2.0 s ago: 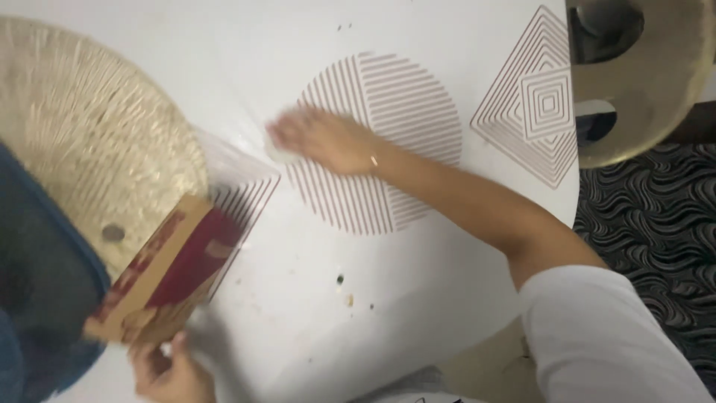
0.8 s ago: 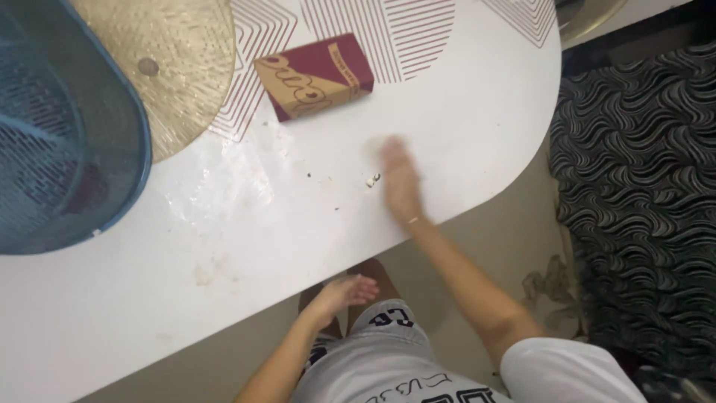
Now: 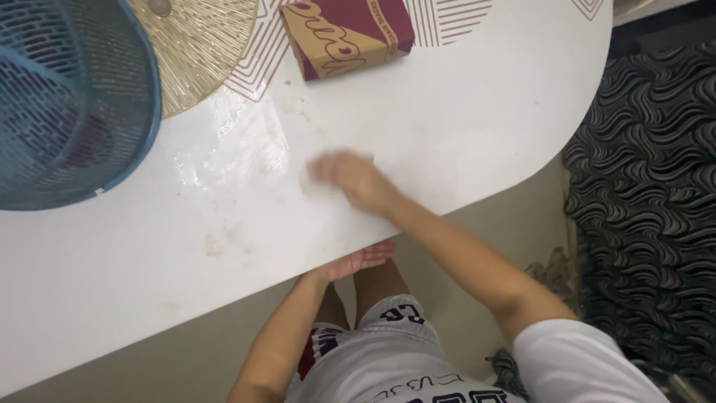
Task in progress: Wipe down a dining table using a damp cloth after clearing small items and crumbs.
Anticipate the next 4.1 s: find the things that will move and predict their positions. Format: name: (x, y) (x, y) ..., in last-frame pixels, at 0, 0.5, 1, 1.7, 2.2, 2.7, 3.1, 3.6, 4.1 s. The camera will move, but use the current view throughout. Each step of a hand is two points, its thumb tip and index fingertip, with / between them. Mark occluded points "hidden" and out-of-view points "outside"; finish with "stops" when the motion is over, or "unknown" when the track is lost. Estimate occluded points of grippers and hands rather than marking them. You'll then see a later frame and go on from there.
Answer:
maroon and tan cardboard box: (347, 34) (347, 34) (347, 34) (347, 34) (347, 34) (347, 34) (347, 34) (347, 34) (370, 105)
white cloth: (319, 179) (427, 126) (319, 254) (331, 264) (447, 115) (402, 191) (493, 147) (393, 172) (389, 142)
food crumbs: (385, 152) (385, 152) hidden hidden (355, 258) (364, 255) (414, 229) (376, 246) (330, 268)
left hand: (354, 221)/(386, 235) (352, 222)/(384, 229) (337, 232)/(361, 232) (339, 235)/(361, 238) (356, 232)/(383, 240) (372, 232)/(393, 238) (419, 208)/(440, 218) (384, 222)/(403, 228) (343, 254)/(367, 250)
right hand: (335, 178)/(316, 171) (434, 144)/(427, 123) (337, 248)/(326, 232) (346, 268)/(321, 270) (445, 126)/(442, 110) (426, 196)/(415, 180) (499, 155)/(497, 140) (400, 150)/(392, 142) (401, 113)/(391, 106)

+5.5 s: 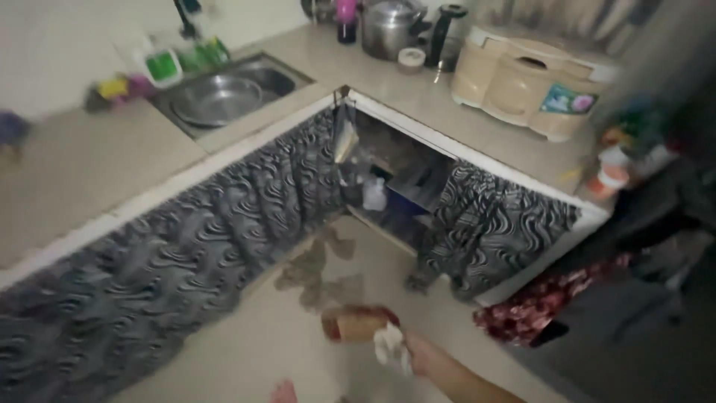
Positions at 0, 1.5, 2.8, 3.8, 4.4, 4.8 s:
maroon and tan cardboard box: (358, 325) (281, 68) (250, 39) stops
white cloth: (390, 346) (305, 100) (278, 105) (200, 59) (207, 67) (207, 67)
food crumbs: hidden (229, 128) (221, 139) (230, 198) (223, 162) (225, 131)
left hand: (275, 399)/(291, 377) (218, 120)/(228, 118) (210, 133)/(214, 129) (217, 192)/(221, 193) (211, 157)/(214, 159) (216, 124)/(223, 125)
right hand: (387, 322)/(378, 329) (303, 78)/(302, 82) (282, 93)/(275, 93) (200, 45)/(196, 48) (224, 63)/(229, 63) (277, 86)/(274, 79)

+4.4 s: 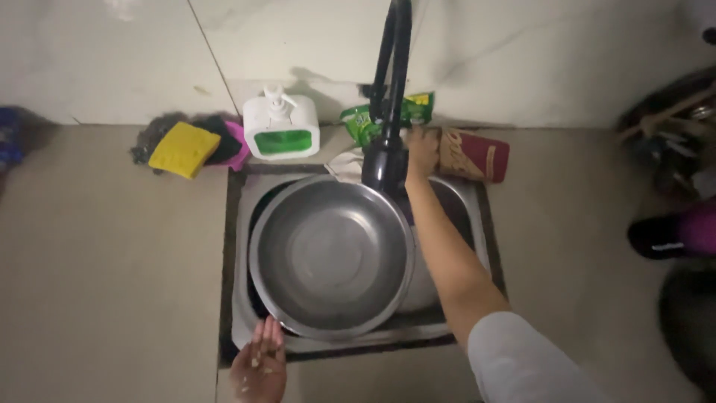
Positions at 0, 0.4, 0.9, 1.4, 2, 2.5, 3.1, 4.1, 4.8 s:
food crumbs: (261, 360) (290, 344) (409, 396) outside outside hidden hidden hidden hidden
clear plastic trash bag: hidden hidden outside outside (459, 371) (403, 365) outside hidden hidden
left hand: (249, 344)/(262, 324) (284, 325)/(302, 307) (416, 376)/(436, 375) outside (408, 388)/(418, 382) (363, 317)/(383, 312) outside (314, 254)/(322, 256) (315, 251)/(317, 242)
right hand: (409, 129)/(417, 129) (443, 282)/(451, 264) outside outside/(490, 399) (434, 377)/(439, 361) (402, 386)/(396, 372) outside (355, 263)/(347, 267) (414, 161)/(386, 156)

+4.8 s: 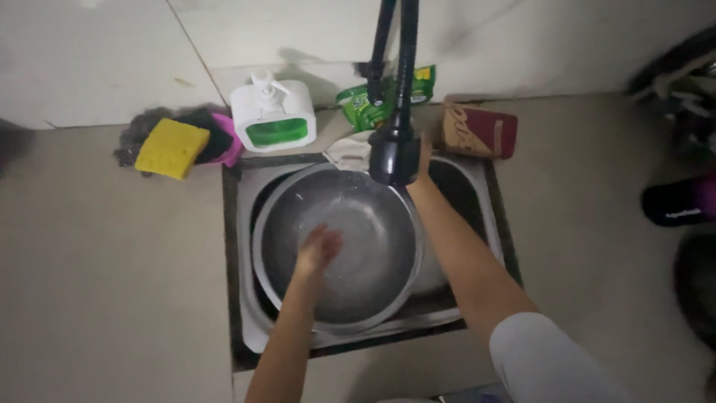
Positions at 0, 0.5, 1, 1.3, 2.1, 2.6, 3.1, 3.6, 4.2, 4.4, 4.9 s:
white cloth: (352, 151) (342, 216) (339, 225) (336, 233) (340, 244) (322, 241) (327, 229) (345, 115) (342, 109) stops
green detergent pouch: (386, 96) (386, 96) (386, 96) (386, 96) (386, 96) (386, 96) (386, 96) (398, 82) (408, 105) (409, 101) (410, 100)
left hand: (324, 231)/(325, 222) (324, 232)/(319, 225) (322, 235)/(340, 228) (329, 216)/(344, 210) (324, 238)/(332, 238) (316, 219)/(339, 214) (324, 224)/(341, 219) (321, 126)/(344, 134) (353, 145)/(368, 149) (360, 144)/(372, 151) (362, 163)/(363, 147)
right hand: (422, 130)/(393, 127) (357, 229)/(347, 209) (323, 260)/(323, 245) (331, 245)/(334, 223) (345, 232)/(337, 233) (317, 252)/(316, 233) (326, 227)/(334, 228) (391, 103)/(389, 77) (391, 111)/(406, 84) (393, 117)/(409, 94) (385, 102)/(386, 84)

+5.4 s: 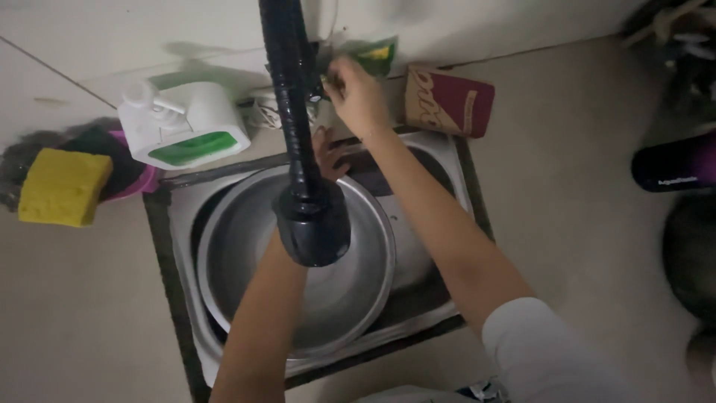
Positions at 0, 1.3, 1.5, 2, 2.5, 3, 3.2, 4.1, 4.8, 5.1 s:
round steel basin: (296, 260) (296, 260) (296, 260) (296, 260) (296, 260) (296, 260) (296, 260) (296, 260) (290, 242) (286, 242)
small purple cloth: (369, 180) (384, 210) (335, 237) (300, 243) (314, 250) hidden hidden (335, 96) (341, 86) (341, 86)
left hand: (326, 146)/(324, 128) (324, 240)/(326, 224) (308, 242)/(309, 229) (285, 247)/(280, 238) (303, 245)/(293, 249) (273, 242)/(293, 228) (277, 239)/(298, 226) (278, 195)/(274, 180) (235, 294)/(198, 282) (234, 294)/(196, 280)
right hand: (326, 84)/(334, 68) (385, 213)/(385, 195) (355, 228)/(351, 215) (309, 234)/(306, 224) (315, 229)/(321, 210) (266, 275)/(258, 258) (271, 257)/(272, 246) (349, 106)/(354, 104) (361, 223)/(379, 194) (354, 223)/(377, 195)

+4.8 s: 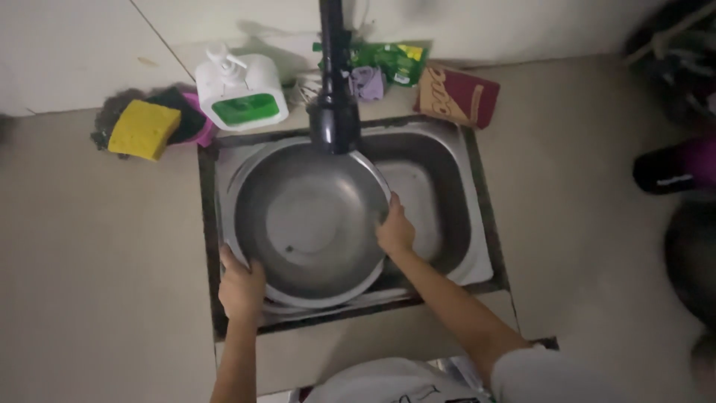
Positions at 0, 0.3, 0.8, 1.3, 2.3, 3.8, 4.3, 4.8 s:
round steel basin: (308, 222) (304, 221) (304, 220) (278, 229) (311, 237) (322, 217) stops
left hand: (253, 264)/(222, 249) (252, 262)/(220, 245) (260, 259)/(234, 235) (261, 249)/(242, 211) (254, 277)/(224, 268) (354, 186)/(354, 192) (293, 176)/(298, 163) (309, 221)/(313, 213)
right hand: (376, 216)/(395, 190) (370, 216)/(393, 192) (362, 218)/(379, 210) (293, 263)/(292, 251) (380, 223)/(388, 211) (320, 126)/(326, 118) (366, 48)/(363, 50) (395, 247)/(395, 241)

